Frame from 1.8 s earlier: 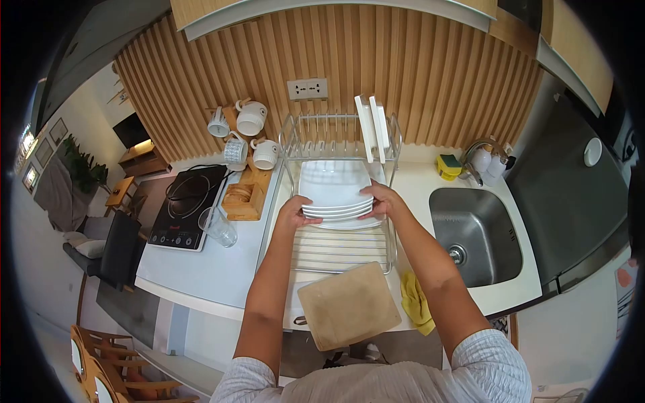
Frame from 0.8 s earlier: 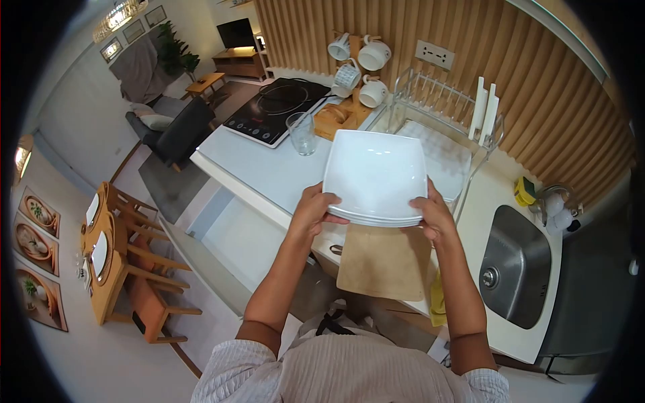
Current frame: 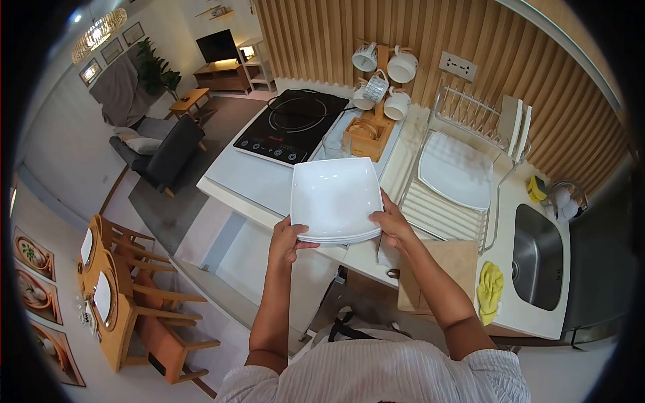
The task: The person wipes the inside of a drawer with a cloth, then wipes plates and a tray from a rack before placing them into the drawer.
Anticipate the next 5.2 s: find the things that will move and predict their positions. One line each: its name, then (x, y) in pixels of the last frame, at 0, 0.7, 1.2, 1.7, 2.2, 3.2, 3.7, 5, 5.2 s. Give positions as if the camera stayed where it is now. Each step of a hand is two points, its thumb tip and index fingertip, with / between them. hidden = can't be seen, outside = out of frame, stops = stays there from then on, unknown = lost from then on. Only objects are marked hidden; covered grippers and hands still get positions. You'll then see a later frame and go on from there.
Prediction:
tan pot holder: (439, 277) (439, 277) (439, 277) (433, 274) (563, 303) (511, 315) (520, 304) (518, 310) (518, 310)
folded white paper napkin: (388, 254) (388, 254) (388, 254) (388, 254) (388, 254) (388, 254) (402, 240) (429, 256) (436, 262)
left hand: (307, 224)/(308, 215) (302, 213)/(306, 205) (301, 204)/(304, 211) (400, 262)/(401, 248) (419, 274)/(415, 257) (477, 315)/(491, 305) (401, 248)/(405, 232) (431, 259)/(433, 246) (436, 263)/(440, 249)
right hand: (372, 216)/(373, 184) (367, 209)/(371, 180) (440, 203)/(438, 203) (468, 278)/(473, 279) (574, 334)/(585, 324) (518, 334)/(520, 332) (531, 295)/(533, 289) (450, 251)/(448, 251) (447, 249)/(445, 251)

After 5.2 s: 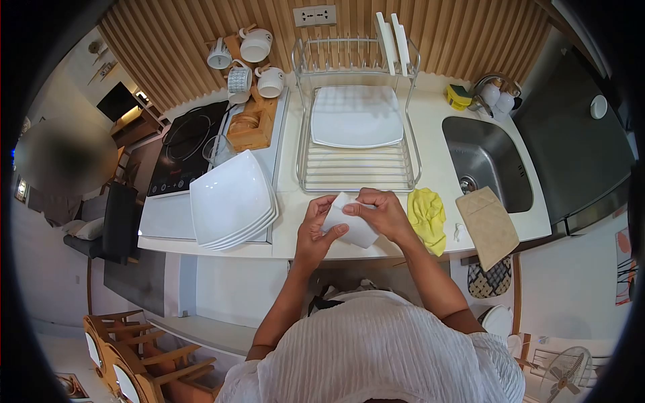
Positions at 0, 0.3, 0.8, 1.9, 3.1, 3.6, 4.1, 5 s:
folded white paper napkin: (350, 222) (355, 227) (350, 222) (408, 220) (371, 232) stops
small crumpled white tissue: (457, 232) (457, 232) (457, 232) (457, 232) (456, 229) (440, 200) (459, 179) (487, 144)
large white square plate: (357, 116) (357, 116) (357, 116) (355, 115) (355, 122) (361, 162) (452, 177) (448, 163)
left hand: (346, 225)/(345, 208) (352, 232)/(352, 218) (349, 229)/(345, 214) (349, 133)/(349, 139) (343, 144)/(338, 138) (336, 195)/(332, 182) (445, 181)/(440, 162) (442, 172)/(436, 140)
right hand: (348, 206)/(351, 208) (348, 206)/(353, 215) (351, 218)/(353, 214) (410, 217)/(416, 195) (461, 228)/(459, 219) (447, 188)/(439, 187) (490, 209)/(485, 205) (481, 139)/(482, 137)

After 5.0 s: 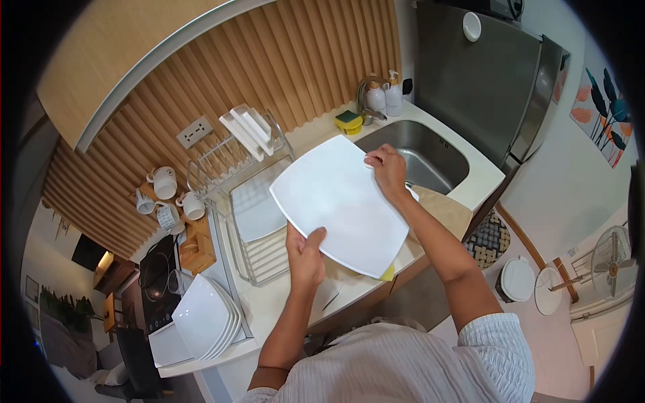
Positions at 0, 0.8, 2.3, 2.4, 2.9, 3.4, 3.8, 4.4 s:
small crumpled white tissue: (370, 161) hidden (553, 31) (567, 46) (584, 67) hidden (531, 15) outside
large white square plate: (341, 206) (345, 225) (304, 257) (307, 255) (311, 245) (323, 246) (332, 247) (334, 263)
wooden cabinet door: (116, 55) (116, 55) (116, 55) (116, 55) (116, 55) (116, 55) (116, 55) outside
left hand: (323, 227)/(307, 203) (321, 258)/(306, 234) (257, 282)/(258, 265) (259, 279)/(259, 261) (264, 271)/(267, 258) unknown
right hand: (361, 162)/(361, 160) (298, 192)/(292, 190) (559, 51)/outside (571, 66)/(527, 8) unknown

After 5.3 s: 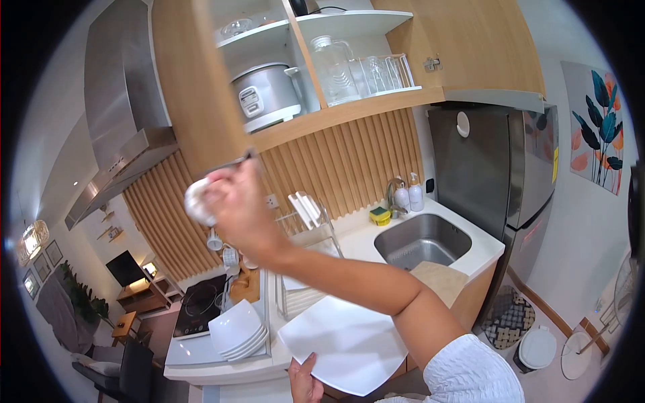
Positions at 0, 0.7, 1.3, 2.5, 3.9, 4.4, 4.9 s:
large white square plate: (345, 344) (317, 368) (363, 339) (364, 322) (372, 352) (362, 389) outside
wooden cabinet door: (200, 81) (152, 185) stops
left hand: (314, 353)/(308, 341) (279, 378)/(279, 366) (320, 352)/(325, 339) (316, 345)/(320, 335) (329, 360)/(335, 356) (325, 399)/(330, 392) outside
right hand: (206, 191)/(220, 169) (275, 364)/(255, 359) (373, 287)/(371, 283) (395, 334)/(382, 330) (429, 287)/(421, 282) (381, 356)/(365, 359) outside

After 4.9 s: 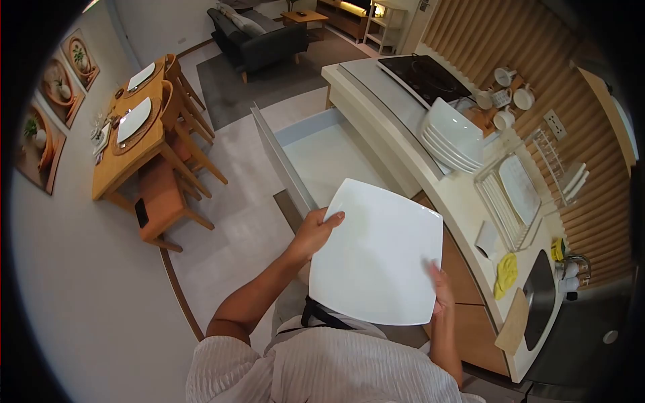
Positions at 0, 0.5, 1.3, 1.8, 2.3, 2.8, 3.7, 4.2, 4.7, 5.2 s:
small crumpled white tissue: hidden hidden hidden hidden hidden hidden (400, 280) (450, 318) (500, 354) (521, 325)
large white square plate: (377, 253) (329, 163) (329, 165) (333, 158) (324, 166) (319, 178) (316, 158) stops
left hand: (344, 209)/(349, 213) (302, 129)/(304, 131) (306, 142)/(306, 144) (306, 136)/(307, 137) (300, 140)/(300, 142) (294, 152)/(292, 152) (431, 138)/(421, 139) (513, 206)/(511, 208) (511, 187)/(508, 182) (509, 191)/(509, 179)
right hand: (436, 258)/(423, 253) (347, 175)/(341, 181) (343, 166)/(346, 183) (372, 152)/(375, 154) (368, 147)/(372, 145) (357, 191)/(358, 194) (401, 274)/(403, 273) (453, 316)/(457, 312) (504, 352)/(505, 353) (524, 324)/(526, 323)

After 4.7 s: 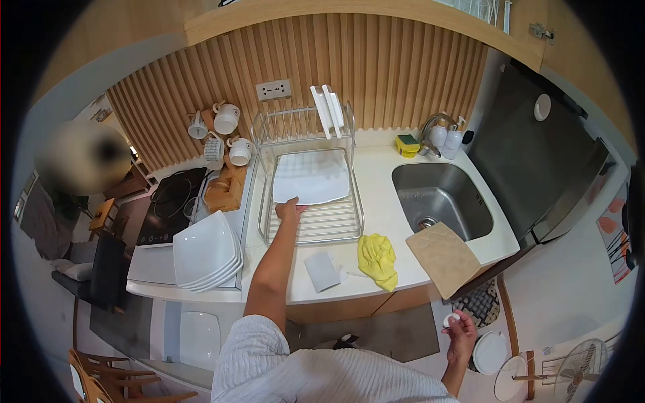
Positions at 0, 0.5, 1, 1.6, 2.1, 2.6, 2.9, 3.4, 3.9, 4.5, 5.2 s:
small crumpled white tissue: (450, 320) (439, 279) (418, 250) (432, 218) (442, 192) (436, 161) (424, 175) hidden hidden hidden (488, 186)
large white square plate: (311, 177) (311, 183) (320, 205) (421, 207) (421, 196) (428, 204) (424, 207) (417, 202) (414, 200) (416, 198) (423, 206)
left hand: (297, 195)/(293, 193) (296, 205)/(287, 193) (298, 236)/(285, 221) (388, 180)/(394, 185) (416, 207)/(412, 185) (424, 228)/(416, 207) (419, 223)/(410, 206) (394, 213)/(393, 206) (385, 216)/(387, 207) stops
right hand: (451, 316)/(456, 309) (439, 275)/(442, 268) (420, 242)/(414, 239) (456, 231)/(446, 230) (449, 191)/(446, 181) (431, 169)/(430, 165) (424, 177)/(422, 173) (423, 211)/(418, 206) (449, 211)/(444, 205) (452, 216)/(446, 207) (488, 184)/(487, 176)

